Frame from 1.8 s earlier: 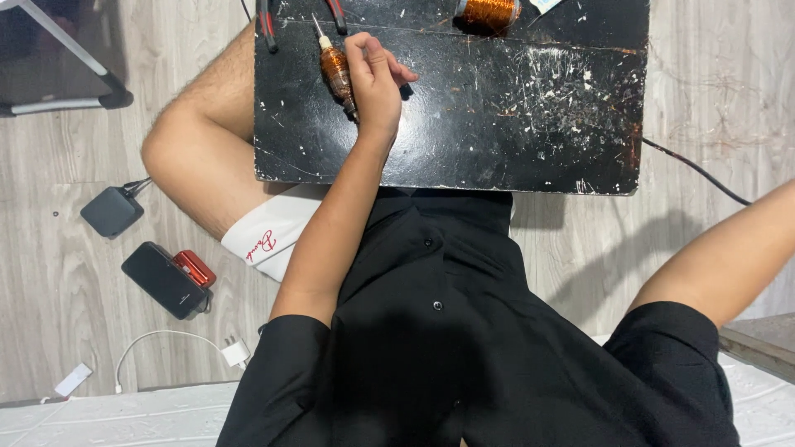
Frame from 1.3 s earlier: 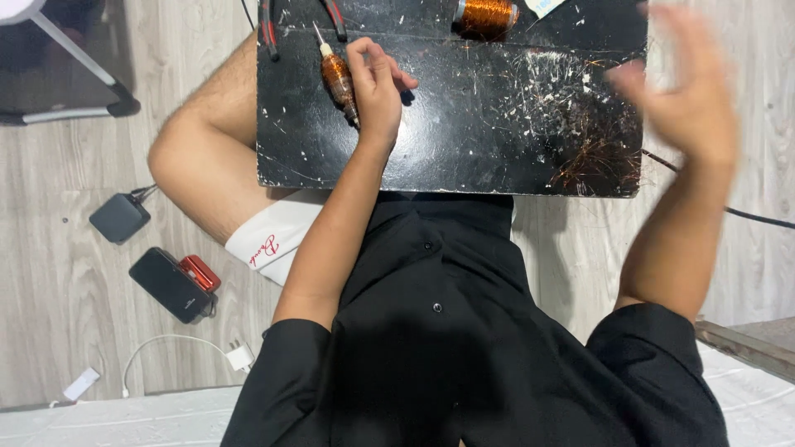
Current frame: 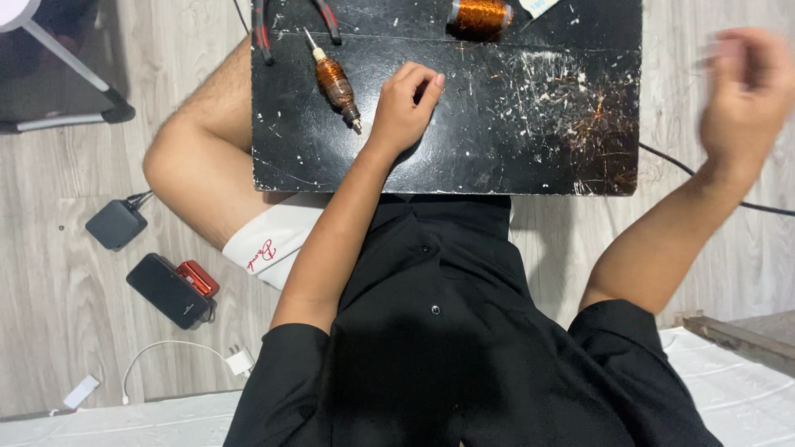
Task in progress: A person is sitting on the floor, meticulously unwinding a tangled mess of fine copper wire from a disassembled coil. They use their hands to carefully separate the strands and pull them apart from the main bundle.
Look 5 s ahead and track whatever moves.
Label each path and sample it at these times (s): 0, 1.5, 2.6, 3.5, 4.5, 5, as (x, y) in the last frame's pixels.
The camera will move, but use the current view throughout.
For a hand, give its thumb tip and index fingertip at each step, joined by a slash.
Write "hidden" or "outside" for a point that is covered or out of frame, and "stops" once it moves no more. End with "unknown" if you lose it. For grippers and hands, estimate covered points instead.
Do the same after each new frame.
tangled fine copper wire: (596, 134) (617, 93) (603, 99) (555, 108) (576, 103) (600, 86)
left hand: (442, 79)/(443, 88) (381, 59)/(400, 64) (393, 55)/(407, 54) (476, 111)/(469, 66) (449, 92)/(445, 105) (446, 90)/(444, 98)
right hand: (720, 56)/(712, 48) (782, 110)/(762, 99) (774, 86)/(764, 90) (564, 80)/(571, 102) (711, 64)/(687, 87) unknown

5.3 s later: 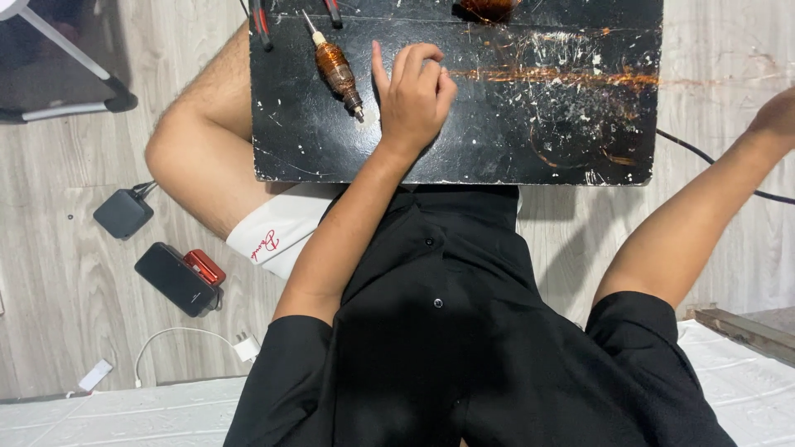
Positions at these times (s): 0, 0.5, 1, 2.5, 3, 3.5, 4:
tangled fine copper wire: (596, 78) (591, 120) (543, 94) (527, 114) (530, 115) (591, 91) (577, 124)
left hand: (442, 73)/(438, 84) (442, 71)/(437, 83) (462, 83)/(460, 83) (457, 65)/(397, 4) (447, 82)/(459, 70) (398, 54)/(397, 22) (391, 58)/(406, 48)

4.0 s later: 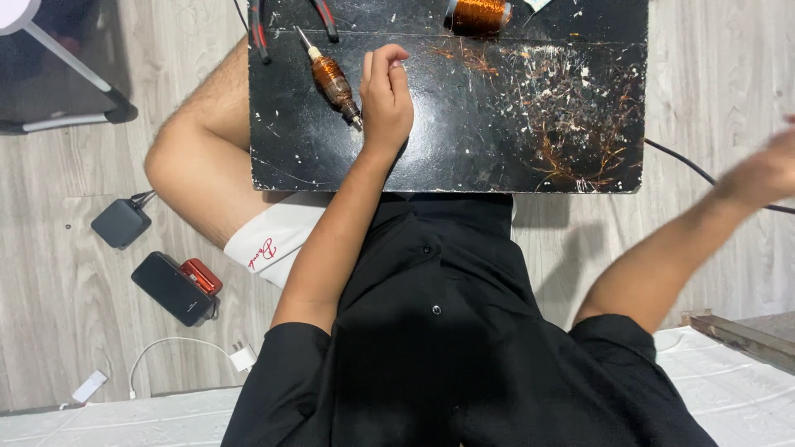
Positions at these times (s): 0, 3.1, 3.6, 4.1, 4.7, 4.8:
tangled fine copper wire: (571, 130) (627, 91) (639, 91) (593, 121) (598, 123) (586, 120)
left hand: (393, 68)/(407, 58) (412, 79)/(429, 74) (466, 91)/(456, 80) (465, 107)/(483, 94) (470, 102)/(468, 58) (483, 118)/(488, 72)
right hand: outside/(781, 129) (788, 28)/(789, 24) (558, 71)/(544, 62) (417, 157)/(406, 109) (505, 108)/(490, 98) (486, 110)/(472, 102)

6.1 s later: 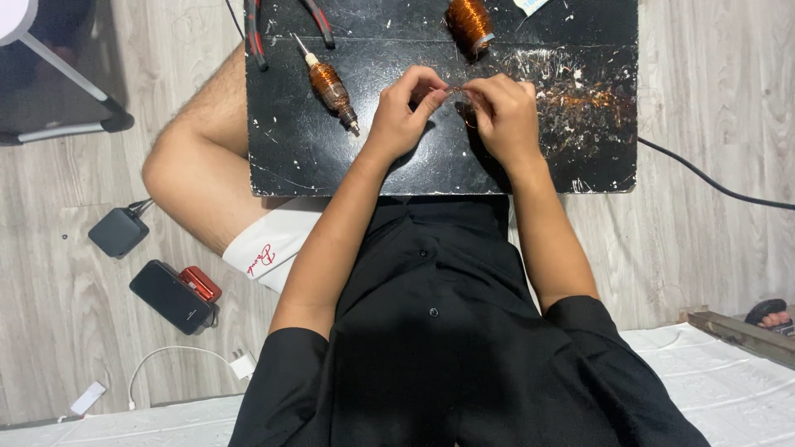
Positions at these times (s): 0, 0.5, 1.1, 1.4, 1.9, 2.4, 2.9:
tangled fine copper wire: (578, 99) (595, 83) (578, 86) (582, 84) (572, 86) (568, 70) (584, 46)
left hand: (447, 92)/(443, 89) (416, 74)/(417, 77) (427, 86)/(416, 58) (428, 86)/(424, 69) (415, 84)/(414, 76) (419, 76)/(418, 76) (420, 76)/(419, 75)
right hand: (468, 94)/(464, 89) (483, 80)/(497, 82) (475, 88)/(476, 85) (476, 88)/(476, 86) (468, 90)/(471, 88) (458, 91)/(458, 84) (456, 83)/(456, 82)

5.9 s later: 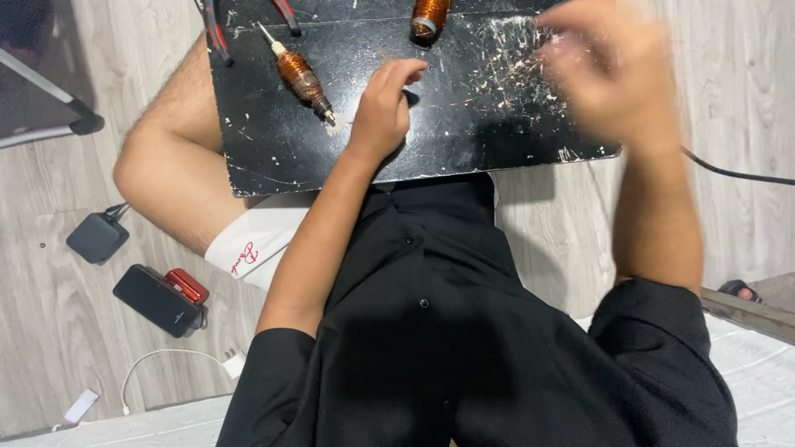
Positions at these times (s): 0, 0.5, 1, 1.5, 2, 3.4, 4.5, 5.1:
tangled fine copper wire: hidden (600, 40) (619, 37) (612, 40) (623, 44) hidden (608, 48) (598, 61)
copper-wound motor armature: (299, 77) (299, 77) (322, 66) (336, 61) (329, 73) (324, 75) (335, 78) (326, 93)
left hand: (396, 95)/(424, 69) (332, 98)/(360, 72) (302, 95)/(328, 42) (370, 75)/(345, 18) (364, 65)/(337, 59) (348, 74)/(334, 60) (361, 73)/(342, 63) (383, 102)/(366, 39)

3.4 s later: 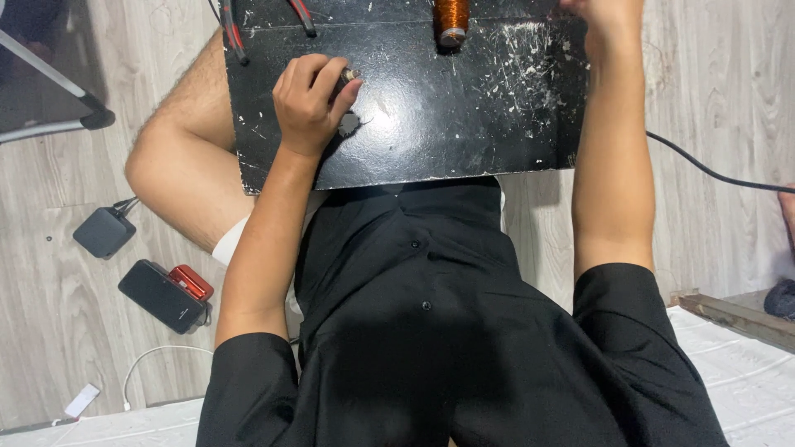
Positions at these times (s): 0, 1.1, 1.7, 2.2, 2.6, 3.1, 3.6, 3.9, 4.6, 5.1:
tangled fine copper wire: hidden (615, 62) (605, 74) (605, 74) (604, 70) (611, 72) (608, 67) (604, 64) (580, 52) (582, 52)
copper-wound motor armature: (335, 82) (345, 85) (336, 99) (341, 95) (345, 105) (365, 70) (388, 110) (391, 117) (377, 69) (386, 104)
left hand: (357, 81)/(343, 66) (370, 80)/(351, 69) (389, 108)/(375, 47) (352, 115)/(333, 79) (362, 119)/(351, 94) (381, 81)/(371, 54) (403, 128)/(395, 80) (408, 134)/(387, 80) (389, 79)/(379, 52) (403, 117)/(399, 89)
right hand: outside/(532, 1) (546, 113)/(534, 114) (450, 134)/(455, 93) (409, 103)/(394, 70) (406, 84)/(408, 85) (397, 110)/(400, 103) (407, 107)/(396, 108) (393, 94)/(398, 90) (397, 106)/(396, 103) (400, 80)/(410, 88)

